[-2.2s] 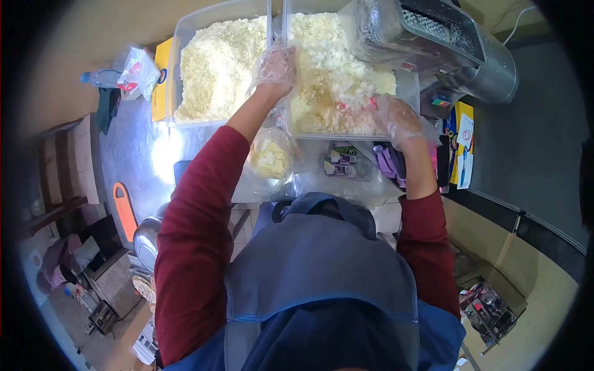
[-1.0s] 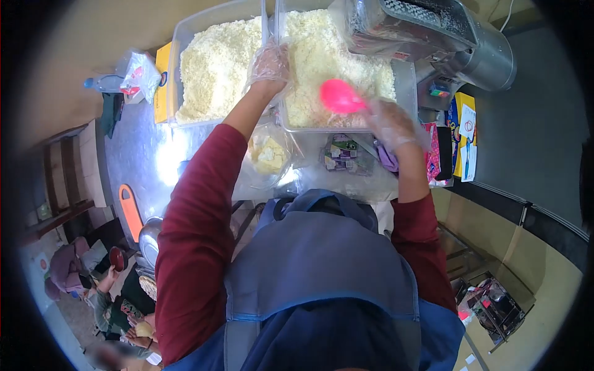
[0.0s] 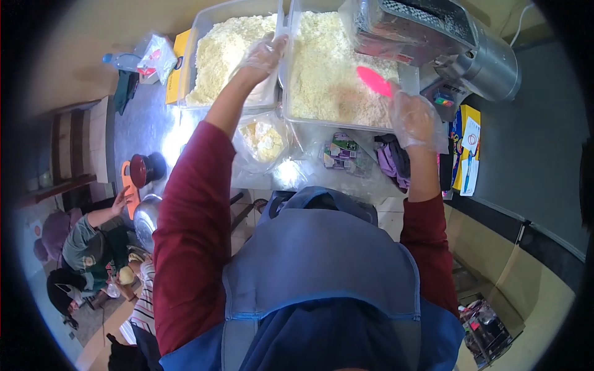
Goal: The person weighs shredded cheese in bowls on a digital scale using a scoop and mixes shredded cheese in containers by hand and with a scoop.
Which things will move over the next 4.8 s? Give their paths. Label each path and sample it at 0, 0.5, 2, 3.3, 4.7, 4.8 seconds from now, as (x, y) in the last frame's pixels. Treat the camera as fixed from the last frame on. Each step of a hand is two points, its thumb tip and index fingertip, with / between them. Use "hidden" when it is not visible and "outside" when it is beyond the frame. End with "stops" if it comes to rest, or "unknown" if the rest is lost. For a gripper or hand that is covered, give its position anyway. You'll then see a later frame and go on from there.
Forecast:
pink plastic scoop: (382, 86) (360, 90) (235, 61) (222, 57) (217, 64) (211, 59)
red and black bowl: (146, 170) (146, 170) (136, 170) (126, 137) (132, 104) (131, 98)
left hand: (285, 40)/(274, 35) (152, 150)/(156, 142) (147, 170)/(147, 168) (139, 152)/(140, 147) (138, 110)/(148, 110) (139, 100)/(149, 103)
right hand: (390, 96)/(392, 89) (375, 107)/(374, 91) (245, 64)/(242, 53) (222, 56)/(227, 59) (220, 62)/(223, 63) (216, 55)/(219, 56)

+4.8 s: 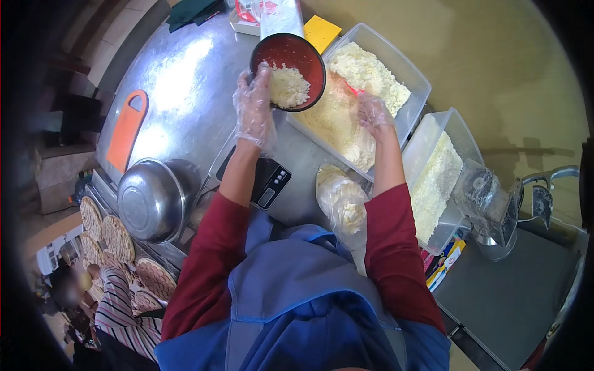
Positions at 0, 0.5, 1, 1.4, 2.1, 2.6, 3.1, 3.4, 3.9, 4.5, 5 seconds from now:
pink plastic scoop: (351, 90) (372, 81) (374, 94) (376, 96) (387, 93) (394, 110) (365, 86) (347, 85) (368, 92) (353, 127) (353, 120)
red and black bowl: (288, 72) (346, 76) (264, 72) (304, 73) (339, 86) (315, 83) (264, 84) (267, 86) (335, 94) (248, 98) (269, 100)
left hand: (264, 66)/(255, 71) (323, 65)/(315, 68) (232, 71)/(243, 67) (281, 64)/(270, 67) (308, 71)/(325, 75) (289, 77)/(290, 79) (228, 79)/(249, 76) (236, 81)/(250, 82) (310, 77)/(319, 82) (213, 101)/(229, 92) (239, 95)/(255, 97)
right hand: (360, 93)/(360, 96) (386, 114)/(393, 89) (370, 100)/(373, 103) (378, 97)/(374, 100) (399, 122)/(406, 94) (401, 125)/(403, 106) (367, 94)/(369, 95) (346, 94)/(344, 95) (384, 121)/(387, 97) (361, 139)/(363, 134) (358, 133)/(355, 129)

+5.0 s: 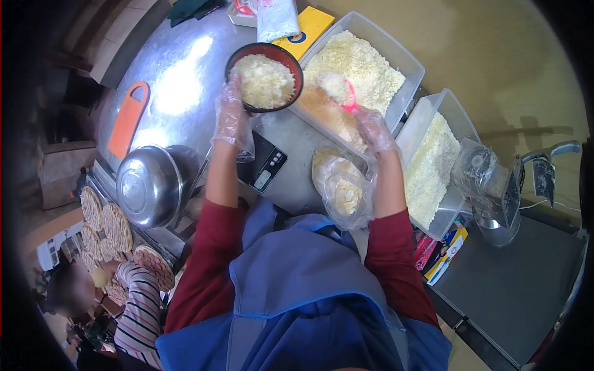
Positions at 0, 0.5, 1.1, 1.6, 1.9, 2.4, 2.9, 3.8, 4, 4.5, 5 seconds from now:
pink plastic scoop: (347, 100) (353, 83) (360, 112) (351, 108) (368, 88) (362, 95) (359, 98) (339, 119) stops
red and black bowl: (264, 78) (325, 91) (274, 91) (271, 88) (314, 96) (313, 108) (239, 140) (231, 145) (229, 144) (231, 140) (235, 141)
left hand: (235, 72)/(250, 76) (291, 76)/(306, 82) (233, 88)/(253, 80) (235, 84)/(254, 85) (280, 81)/(296, 88) (275, 98)/(292, 101) (208, 140)/(216, 142) (203, 148)/(214, 150) (200, 147)/(212, 149) (201, 143)/(212, 145) (206, 148)/(211, 144)
right hand: (351, 112)/(349, 110) (374, 117)/(369, 86) (371, 125)/(374, 115) (358, 121)/(359, 116) (381, 115)/(381, 103) (378, 122)/(372, 106) (361, 117)/(362, 107) (290, 175)/(277, 161) (289, 174)/(276, 161) (285, 175)/(278, 162) (281, 175)/(278, 164)

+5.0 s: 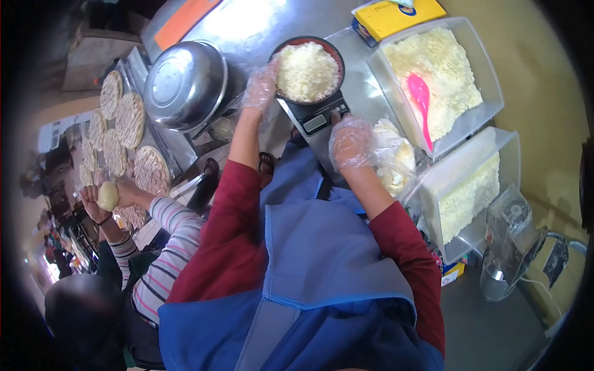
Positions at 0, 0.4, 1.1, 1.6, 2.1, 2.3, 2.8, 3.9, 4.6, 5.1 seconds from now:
pink plastic scoop: (422, 102) (422, 102) (422, 102) (422, 102) (422, 102) (422, 102) (422, 102) (445, 80) (320, 104) (309, 107)
red and black bowl: (306, 71) (305, 73) (304, 78) (307, 84) (311, 90) stops
left hand: (272, 64)/(276, 65) (274, 63)/(276, 71) (271, 67)/(274, 74) (277, 70)/(276, 79) (286, 73)/(280, 82) (278, 67)/(273, 69) (240, 39)/(251, 38) (228, 62)/(244, 56) (246, 62)/(265, 58) (240, 82)/(274, 59)
right hand: (339, 128)/(339, 115) (349, 143)/(352, 139) (346, 146)/(348, 150) (345, 145)/(349, 145) (346, 143)/(348, 145) (360, 132)/(359, 123) (423, 114)/(427, 106) (439, 94)/(436, 90) (344, 126)/(345, 119) (322, 121)/(327, 117)

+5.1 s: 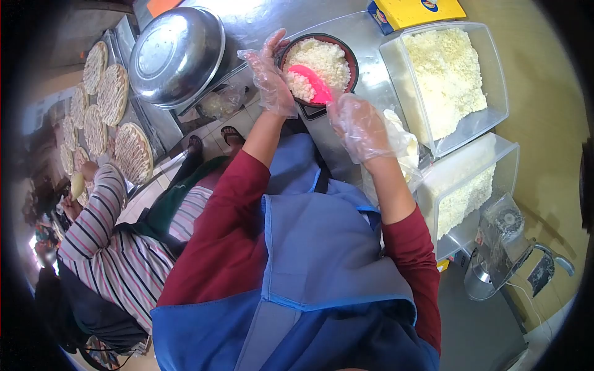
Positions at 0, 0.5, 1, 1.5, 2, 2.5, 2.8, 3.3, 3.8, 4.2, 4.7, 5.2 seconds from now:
pink plastic scoop: (318, 90) (346, 76) (352, 77) (422, 70) (456, 81) (343, 22) (346, 16) (482, 185) (448, 211) (453, 225) (444, 199) (448, 238)
red and black bowl: (318, 70) (318, 70) (318, 70) (320, 71) (303, 40) (327, 16) (302, 15) (273, 6) (300, 18) stops
left hand: (243, 54)/(284, 33) (224, 54)/(266, 27) (212, 54)/(252, 27) (285, 52)/(282, 43) (271, 41)/(267, 40) (289, 15)/(287, 14) (267, 22)/(265, 27) (263, 19)/(251, 15) (457, 134)/(460, 104) (473, 189)/(476, 172) (481, 171)/(485, 155) (482, 171)/(486, 156)
right hand: (332, 106)/(336, 102) (360, 93)/(353, 90) (365, 95)/(358, 90) (430, 95)/(422, 87) (452, 110)/(466, 87) (367, 51)/(369, 23) (362, 39)/(365, 25) (478, 226)/(480, 201) (449, 231)/(447, 230) (454, 243)/(457, 237) (450, 206)/(444, 204) (453, 249)/(448, 252)

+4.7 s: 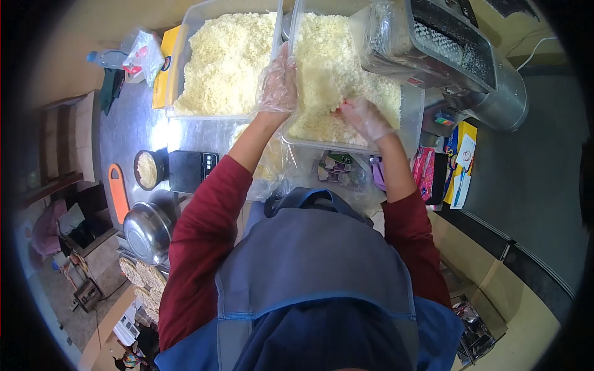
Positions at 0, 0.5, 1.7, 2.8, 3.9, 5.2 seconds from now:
pink plastic scoop: (342, 108) (390, 125) (375, 105) (364, 112) (375, 109) (315, 107)
right hand: (344, 107)/(348, 110) (401, 128)/(408, 134) (384, 119)/(388, 115) (360, 114)/(364, 114) (373, 118)/(376, 114) (336, 113)/(331, 106)

